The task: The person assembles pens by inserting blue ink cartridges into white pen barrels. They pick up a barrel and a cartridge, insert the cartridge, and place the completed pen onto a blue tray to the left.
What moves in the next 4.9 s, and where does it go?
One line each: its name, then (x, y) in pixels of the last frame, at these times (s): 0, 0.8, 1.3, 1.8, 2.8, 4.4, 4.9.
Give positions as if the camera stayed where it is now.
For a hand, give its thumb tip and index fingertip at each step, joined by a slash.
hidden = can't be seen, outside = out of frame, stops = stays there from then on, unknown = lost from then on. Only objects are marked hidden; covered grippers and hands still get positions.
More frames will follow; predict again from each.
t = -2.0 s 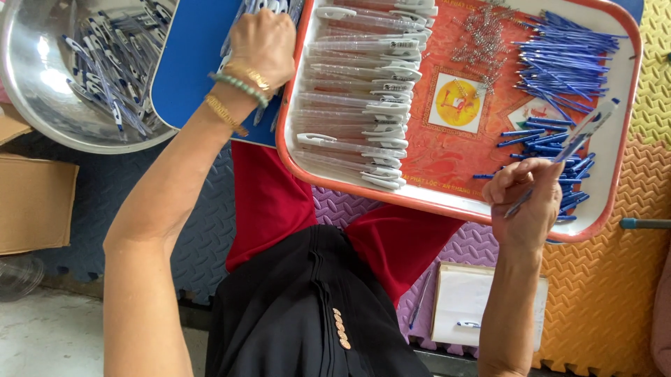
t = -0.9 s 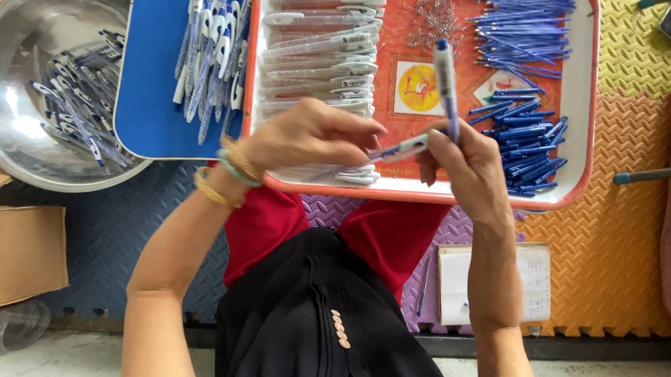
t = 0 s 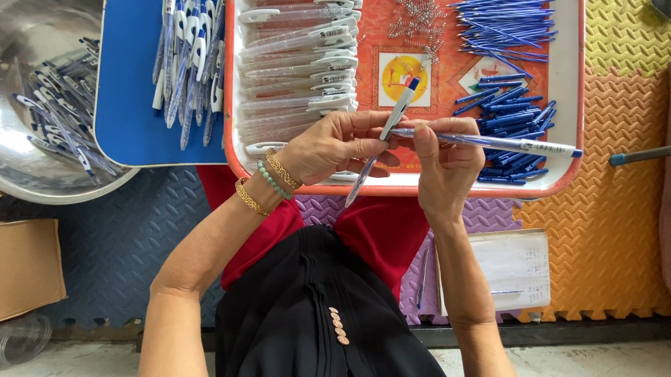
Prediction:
blue and white pen: (488, 141) (524, 126) (517, 42) (563, 37) (581, 64) (569, 48) (470, 53)
clear pen with white clip: (382, 141) (382, 137) (381, 162) (375, 156) (456, 54) (320, 6) (310, 23)
blue pen plunger: hidden hidden (464, 76) (509, 58) hidden hidden hidden
left hand: (387, 148)/(406, 118) (392, 141)/(406, 114) (393, 161)/(419, 109) (397, 154)/(428, 110) (434, 47)/(440, 43) outside (299, 58)/(293, 37)
right hand: (418, 122)/(422, 122) (438, 106)/(432, 117) (497, 38)/(484, 57) (546, 25)/(524, 44) (563, 76)/(551, 86) (548, 62)/(508, 84) (458, 89)/(439, 111)

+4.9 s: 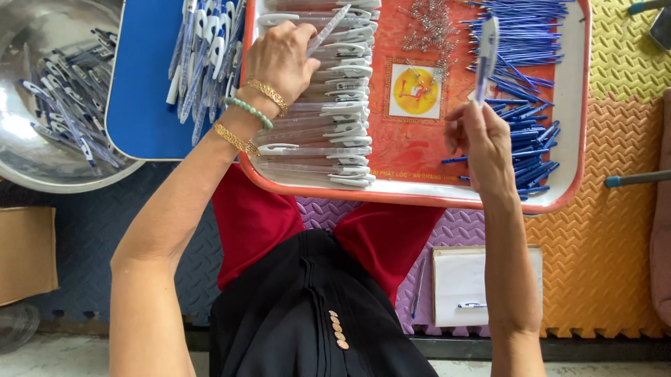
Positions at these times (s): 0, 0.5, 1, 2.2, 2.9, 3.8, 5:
blue and white pen: (484, 68) (524, 110) (486, 133) (492, 162) (470, 168) (500, 192) (587, 103)
clear pen with white clip: hidden hidden hidden (327, 125) (372, 159) (377, 166) (381, 203)
left hand: (314, 62)/(310, 41) (243, 31)/(252, 12) (177, 15)/(161, 11) (334, 125)/(340, 88) (378, 173)/(391, 140) (388, 176)/(395, 135) (391, 212)/(427, 155)
right hand: (471, 102)/(450, 122) (514, 122)/(475, 134) (480, 151)/(446, 162) (430, 160)/(436, 153) (401, 148)/(412, 148) (423, 152)/(413, 160) (568, 120)/(557, 124)

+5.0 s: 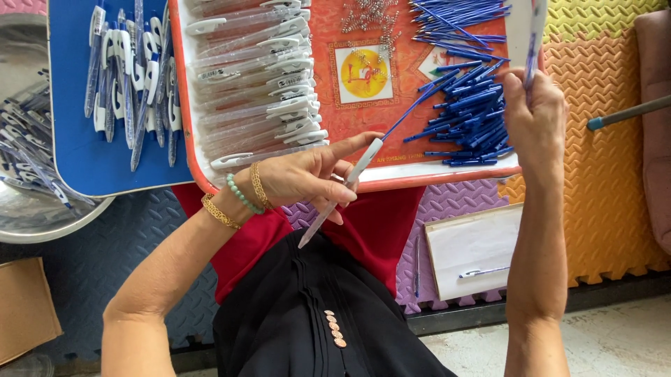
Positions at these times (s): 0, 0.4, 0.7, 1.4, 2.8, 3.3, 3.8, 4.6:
blue and white pen: (535, 47) (466, 26) (439, 35) (394, 51) (458, 105) (450, 129) (423, 112) (416, 117)
clear pen with white clip: (341, 192) (349, 175) (346, 133) (343, 72) hidden hidden hidden hidden
clear pen with white clip: hidden hidden hidden hidden hidden (185, 76) (315, 124) (323, 131)
blue pen plunger: (438, 84) (427, 86) (410, 97) stops
left hand: (350, 199)/(379, 134) (357, 178)/(387, 118) (357, 132)/(369, 74) (350, 47)/(355, 36) (115, 74)/(109, 79) (194, 101)/(192, 66) (311, 135)/(327, 101) (330, 136)/(334, 101)
right hand: (519, 69)/(510, 75) (448, 47)/(445, 68) outside/(516, 3) (397, 81)/(410, 64) (447, 118)/(422, 135) (386, 131)/(390, 127) (354, 106)/(363, 101) (342, 113)/(351, 109)

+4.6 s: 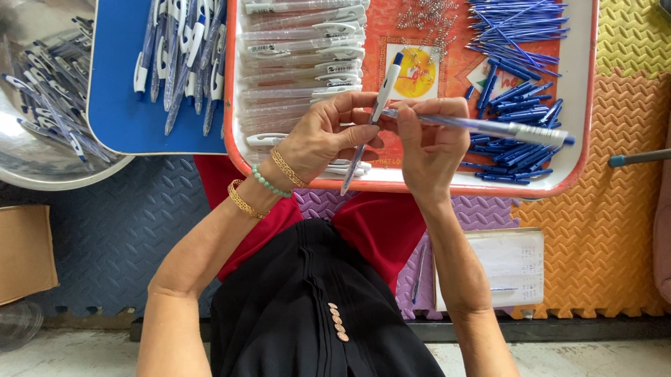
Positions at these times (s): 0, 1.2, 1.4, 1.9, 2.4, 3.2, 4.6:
blue and white pen: (477, 125) (594, 29) (633, 56) (546, 45) (561, 31) (581, 12) (255, 36)
clear pen with white clip: (371, 124) (378, 184) (374, 183) (388, 167) (394, 73) (291, 18) hidden
blue pen plunger: hidden (526, 67) (556, 98) hidden hidden hidden hidden
thin blue ink cartridge: hidden (448, 107) (443, 104) (461, 87) hidden hidden hidden
left hand: (379, 130)/(387, 95) (384, 189)/(418, 130) (383, 184)/(416, 129) (399, 166)/(430, 111) (413, 64)/(415, 54) (279, 1)/outside (143, 39)/(134, 29)
right hand: (400, 109)/(409, 106) (576, 34)/(552, 51) (603, 65)/(578, 82) (490, 89)/(480, 83) outside/(556, 18) (569, 5)/(564, 22) (271, 30)/(280, 30)

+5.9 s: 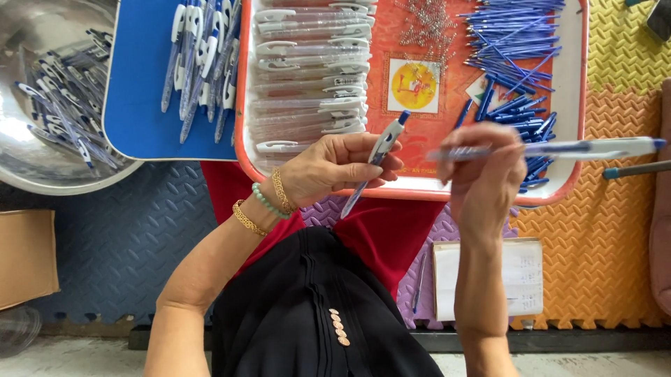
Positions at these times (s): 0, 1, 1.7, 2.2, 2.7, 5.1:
blue and white pen: (545, 150) (468, 192) (527, 188) (497, 90) (565, 98) (573, 45)
clear pen with white clip: (375, 164) (375, 177) (369, 190) (374, 219) (379, 209) (320, 11)
left hand: (380, 172)/(398, 142) (385, 192)/(394, 162) (382, 200)/(390, 169) (386, 226)/(407, 169) (394, 210)/(418, 159) (300, 18)/outside
right hand: (519, 148)/(463, 136) (398, 173)/(415, 173) (435, 165)/(415, 169) (445, 117)/(440, 139) (546, 110)/(548, 123) (535, 69)/(532, 74)

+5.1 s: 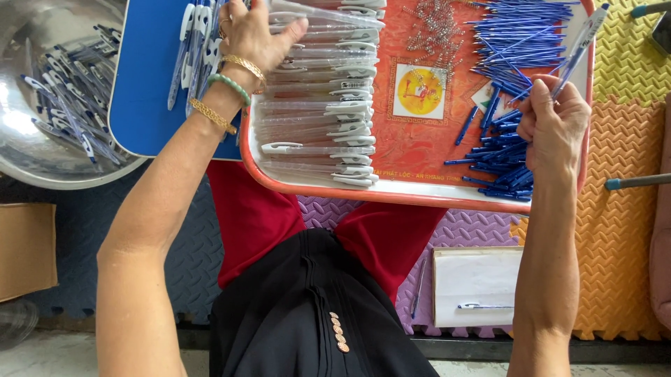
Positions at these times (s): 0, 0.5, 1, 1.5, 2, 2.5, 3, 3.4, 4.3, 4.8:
blue and white pen: (575, 58) (585, 61) (590, 126) (531, 152) (492, 158) (490, 161) (443, 224) (511, 101) (565, 100) (485, 82)
clear pen with white clip: (180, 58) (170, 54) (159, 51) (368, 127) (384, 148) (385, 155) (387, 161) (391, 173) (377, 178) (385, 134)
left hand: (305, 21)/outside (180, 45)/(172, 38) (155, 53)/(160, 47) (367, 136)/(381, 109) (387, 158)/(404, 127) (389, 167)/(399, 127) (389, 167)/(401, 136) (391, 179)/(410, 147) (387, 175)/(402, 166) (408, 128)/(415, 109)
right hand: (536, 80)/(533, 85) (539, 98)/(533, 103) (591, 124)/(542, 134) (459, 146)/(469, 140) (417, 141)/(427, 139) (414, 144)/(424, 142) (397, 162)/(399, 169) (442, 122)/(430, 111) (547, 114)/(550, 126) (436, 101)/(428, 110)

